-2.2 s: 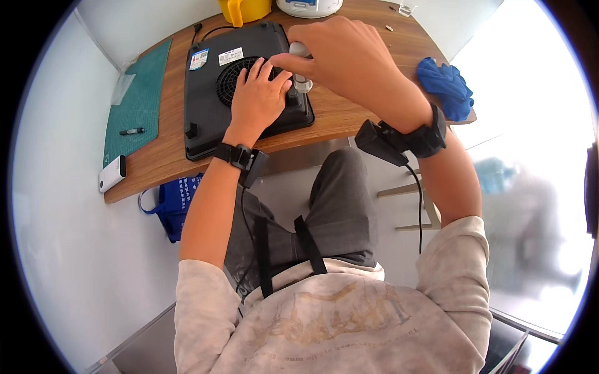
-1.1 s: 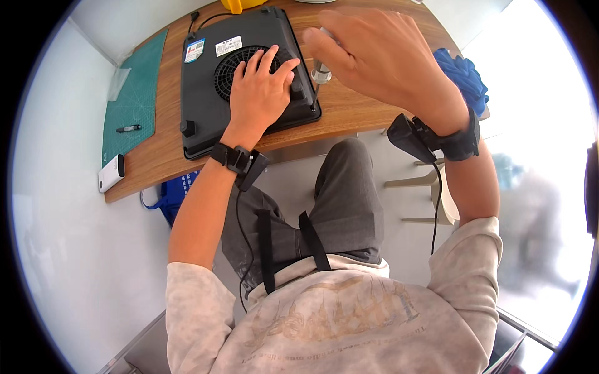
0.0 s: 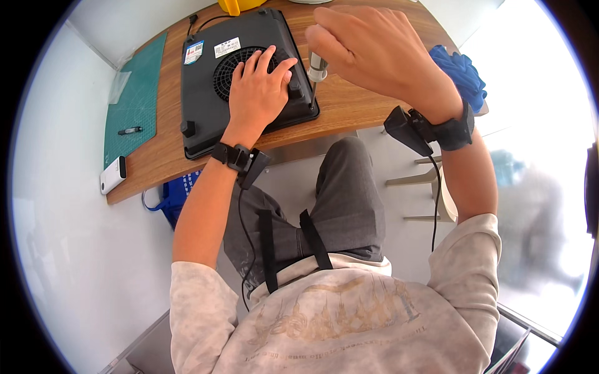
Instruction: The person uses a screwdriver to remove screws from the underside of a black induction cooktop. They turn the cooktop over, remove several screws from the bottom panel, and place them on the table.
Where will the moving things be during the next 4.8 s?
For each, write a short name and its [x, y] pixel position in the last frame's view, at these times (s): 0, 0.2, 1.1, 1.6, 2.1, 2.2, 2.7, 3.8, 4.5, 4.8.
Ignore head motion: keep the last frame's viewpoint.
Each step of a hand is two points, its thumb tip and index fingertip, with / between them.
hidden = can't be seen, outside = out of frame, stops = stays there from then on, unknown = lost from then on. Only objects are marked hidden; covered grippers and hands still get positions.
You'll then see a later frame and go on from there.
grey and white screwdriver: [318, 67] [314, 66] [322, 67] [318, 67] [338, 73] [356, 79] [386, 145] [385, 157] [386, 114] [376, 108]
left hand: [284, 73]/[290, 60] [286, 73]/[292, 60] [285, 73]/[291, 60] [285, 73]/[291, 59] [284, 72]/[288, 59] [284, 72]/[289, 59] [283, 69]/[285, 60] [301, 93]/[301, 79] stops
right hand: [309, 35]/[339, 36] [305, 39]/[310, 30] [304, 51]/[327, 33] [310, 66]/[316, 43] [327, 64]/[353, 55] [354, 70]/[377, 66] [402, 134]/[403, 134] [399, 147]/[399, 147] [405, 125]/[408, 109] [394, 118]/[397, 101]

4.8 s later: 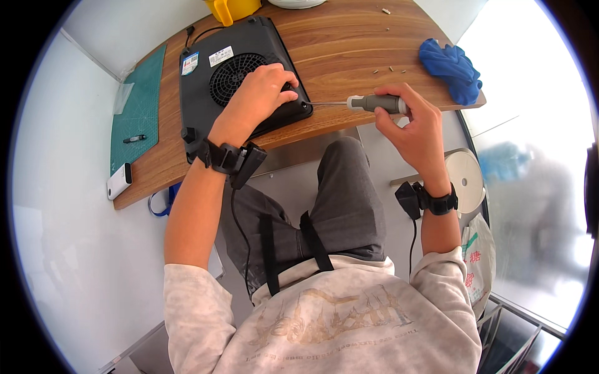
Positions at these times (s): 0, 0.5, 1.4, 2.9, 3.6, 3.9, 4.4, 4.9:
grey and white screwdriver: [361, 103] [355, 96] [322, 79] [379, 65] [372, 72] [337, 92] [300, 110] [308, 109]
left hand: [294, 94]/[290, 84] [295, 94]/[291, 84] [296, 95]/[292, 85] [187, 118]/[186, 124] [241, 114]/[236, 99] [250, 119]/[245, 102] [256, 131]/[250, 96] [267, 128]/[259, 97]
right hand: [380, 111]/[382, 94] [374, 101]/[373, 84] [303, 65]/[346, 54] [379, 72]/[377, 67] [362, 81]/[365, 78] [327, 105]/[327, 101] [291, 124]/[291, 118] [298, 118]/[296, 114]

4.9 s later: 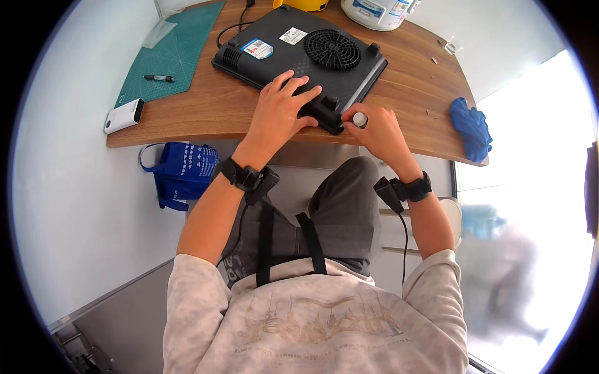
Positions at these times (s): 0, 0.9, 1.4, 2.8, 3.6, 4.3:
grey and white screwdriver: [359, 120] [351, 125] [352, 126] [363, 138] [366, 135] [410, 117]
right hand: [347, 124]/[346, 120] [342, 129]/[342, 123] [342, 130]/[342, 122] [352, 136]/[344, 118] [357, 134]/[352, 126] [425, 115]/[427, 115]

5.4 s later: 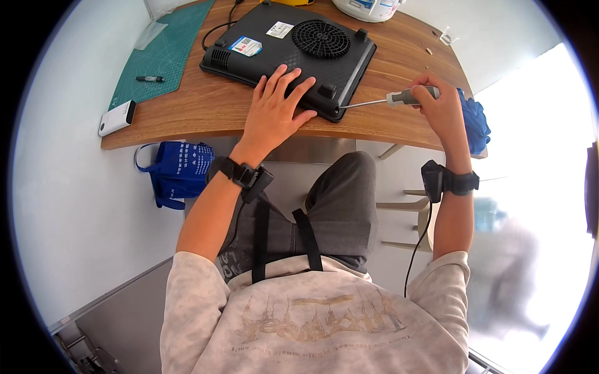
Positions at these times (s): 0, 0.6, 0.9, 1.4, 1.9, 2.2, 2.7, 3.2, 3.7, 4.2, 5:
grey and white screwdriver: [397, 98] [381, 83] [372, 75] [366, 79] [359, 79] [363, 64] [348, 61] [362, 65] [369, 67] [363, 75] [364, 76]
right hand: [414, 87]/[414, 89] [392, 78]/[397, 62] [392, 64]/[382, 38] [359, 60]/[381, 55] [340, 60]/[382, 56] [363, 58]/[359, 40] [359, 32]/[354, 24] [359, 40]/[380, 37] [356, 51]/[385, 48] [363, 46]/[395, 57] [372, 52]/[376, 50]

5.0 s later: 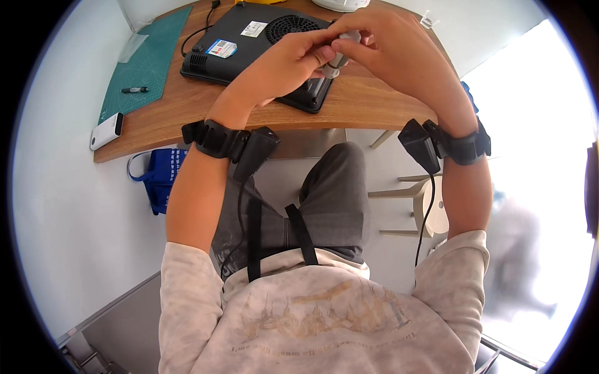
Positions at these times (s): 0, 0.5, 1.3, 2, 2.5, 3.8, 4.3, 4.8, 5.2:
grey and white screwdriver: [335, 64] [337, 56] [335, 63] [325, 55] [335, 55] [327, 54] [337, 59] stops
left hand: [338, 48]/[346, 42] [348, 68]/[346, 38] [329, 49]/[343, 42] [320, 57]/[327, 39] [344, 67]/[333, 39] [318, 52]/[326, 42] [342, 72]/[335, 48] [328, 58]/[334, 52] [347, 72]/[340, 50]
right hand: [337, 38]/[344, 36] [327, 30]/[362, 39] [331, 35]/[359, 38] [327, 26]/[345, 30] [325, 26]/[367, 45] [331, 30]/[347, 23] [328, 29]/[369, 40] [333, 39]/[349, 29] [322, 41]/[364, 40]

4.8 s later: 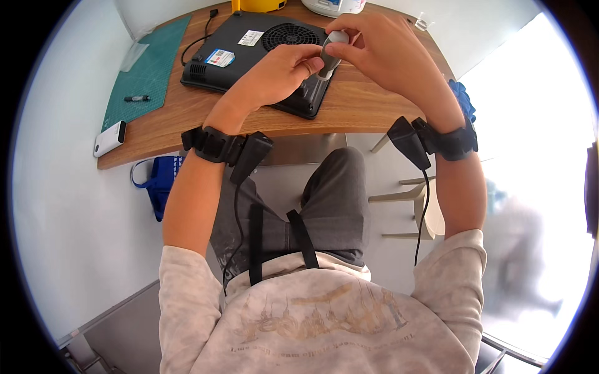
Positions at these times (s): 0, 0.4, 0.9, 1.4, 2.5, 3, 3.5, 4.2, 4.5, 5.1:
grey and white screwdriver: [328, 65] [330, 63] [329, 70] [330, 72] [377, 123] [376, 120] [366, 99] [362, 94] [362, 91] [340, 73]
left hand: [319, 65]/[325, 58] [338, 77]/[331, 56] [320, 59]/[330, 58] [326, 72]/[332, 61] [298, 87]/[299, 80] [294, 86]/[297, 81] [302, 97]/[300, 84] stops
right hand: [322, 47]/[338, 35] [313, 49]/[354, 46] [325, 51]/[358, 49] [321, 54]/[349, 49] [386, 112]/[394, 114] [387, 108]/[392, 110] [380, 93]/[387, 89] [375, 88]/[383, 83] [374, 83]/[383, 78] [356, 62]/[350, 38]

